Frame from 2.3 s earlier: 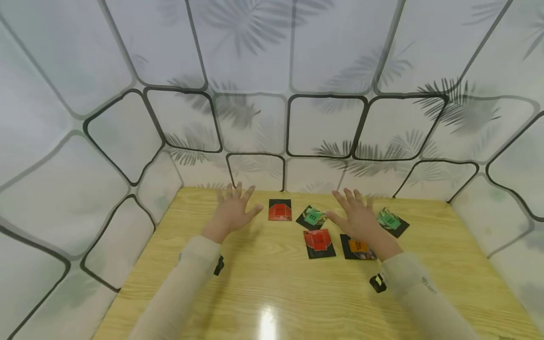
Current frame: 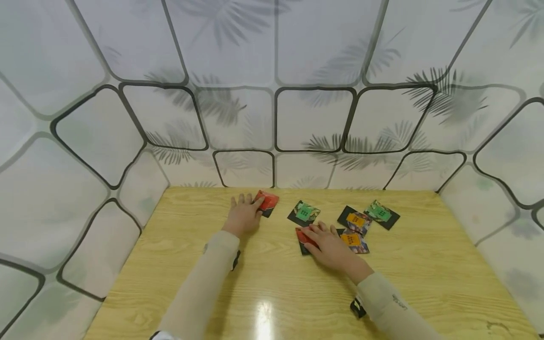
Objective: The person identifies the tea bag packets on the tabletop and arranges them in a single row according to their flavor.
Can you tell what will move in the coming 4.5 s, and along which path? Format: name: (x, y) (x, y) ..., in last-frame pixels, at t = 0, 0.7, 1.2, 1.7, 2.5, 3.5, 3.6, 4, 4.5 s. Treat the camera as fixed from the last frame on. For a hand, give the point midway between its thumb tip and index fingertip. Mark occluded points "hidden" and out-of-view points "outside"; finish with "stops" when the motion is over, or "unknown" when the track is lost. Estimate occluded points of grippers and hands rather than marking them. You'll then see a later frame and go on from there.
red tea bag packet: (266, 203) (264, 219) (256, 228) (247, 241) hidden (234, 247) stops
red tea bag packet: (310, 241) (310, 241) (310, 241) (310, 241) (308, 242) (277, 246) (274, 246) (268, 247) (263, 247)
left hand: (263, 204) (263, 217) (256, 225) (246, 239) unknown
right hand: (304, 236) (304, 236) (304, 237) (303, 237) (299, 238) (268, 242) (266, 242) (259, 243) (254, 243)

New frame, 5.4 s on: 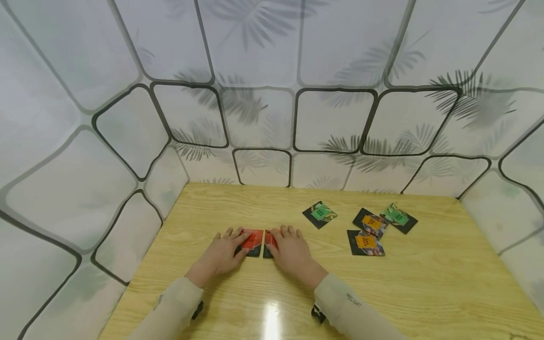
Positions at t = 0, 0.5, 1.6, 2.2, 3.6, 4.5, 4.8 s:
orange tea bag packet: (366, 243) (366, 243) (366, 242) (361, 243) (329, 245) (315, 245) (312, 245)
right hand: (270, 237) (306, 230) (359, 239) (354, 242) (321, 245) (309, 247) (307, 245)

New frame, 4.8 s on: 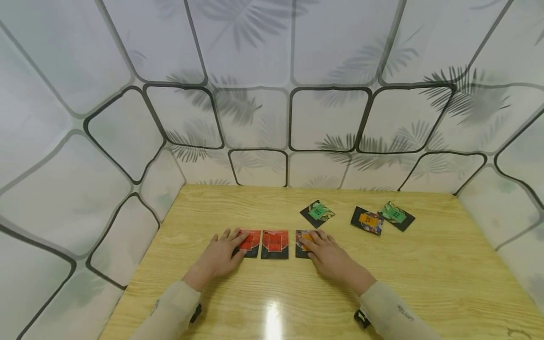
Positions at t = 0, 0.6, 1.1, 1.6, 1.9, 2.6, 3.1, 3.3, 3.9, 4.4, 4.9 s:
orange tea bag packet: (367, 221) (367, 221) (367, 221) (367, 221) (367, 221) (368, 221) (366, 221) (363, 223) (359, 224) (354, 230) (350, 235)
right hand: (304, 245) (300, 245) (299, 244) (316, 232) (335, 224) (365, 216) (363, 219) (362, 221) (359, 222) (353, 228) (349, 232)

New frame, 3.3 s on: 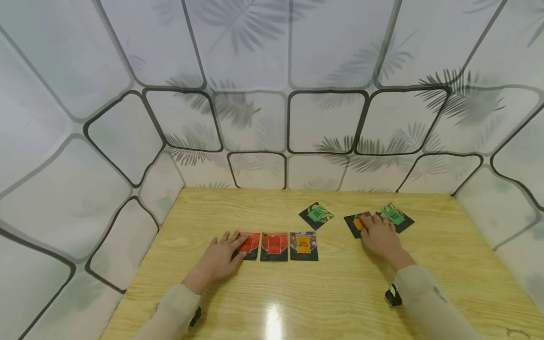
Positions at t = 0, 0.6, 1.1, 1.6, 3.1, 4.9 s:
orange tea bag packet: (361, 224) (358, 225) (353, 232) (349, 236) (337, 244) (333, 246)
right hand: (361, 222) (357, 223) (352, 229) (348, 234) (336, 240) (354, 227)

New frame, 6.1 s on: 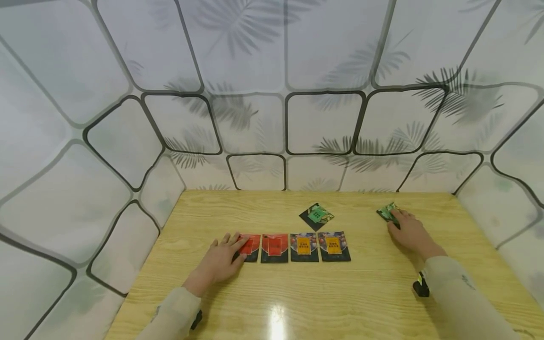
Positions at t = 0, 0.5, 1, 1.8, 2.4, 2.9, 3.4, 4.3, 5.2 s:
green tea bag packet: (394, 216) (394, 218) (392, 222) (389, 227) (387, 231) (384, 234) (381, 237) (371, 241) (364, 243)
right hand: (389, 216) (389, 218) (390, 221) (382, 227) (380, 232) (378, 234) (374, 239) (363, 243) (358, 241)

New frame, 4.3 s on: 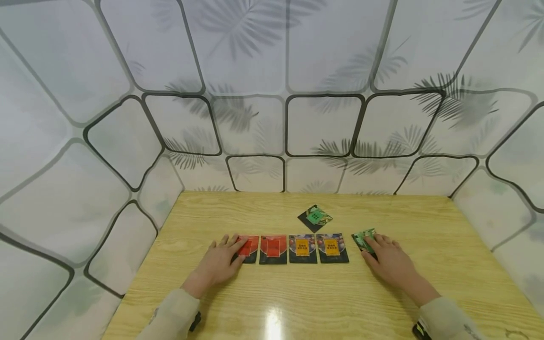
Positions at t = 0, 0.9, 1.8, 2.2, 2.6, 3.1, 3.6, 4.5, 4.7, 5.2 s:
green tea bag packet: (314, 218) (314, 218) (314, 218) (314, 218) (314, 218) (320, 217) (331, 215) (365, 214) (371, 216) (382, 225)
right hand: (361, 245) (357, 243) (347, 227) (322, 214) (310, 218) (316, 218) (328, 217) (360, 215) (367, 217) (377, 225)

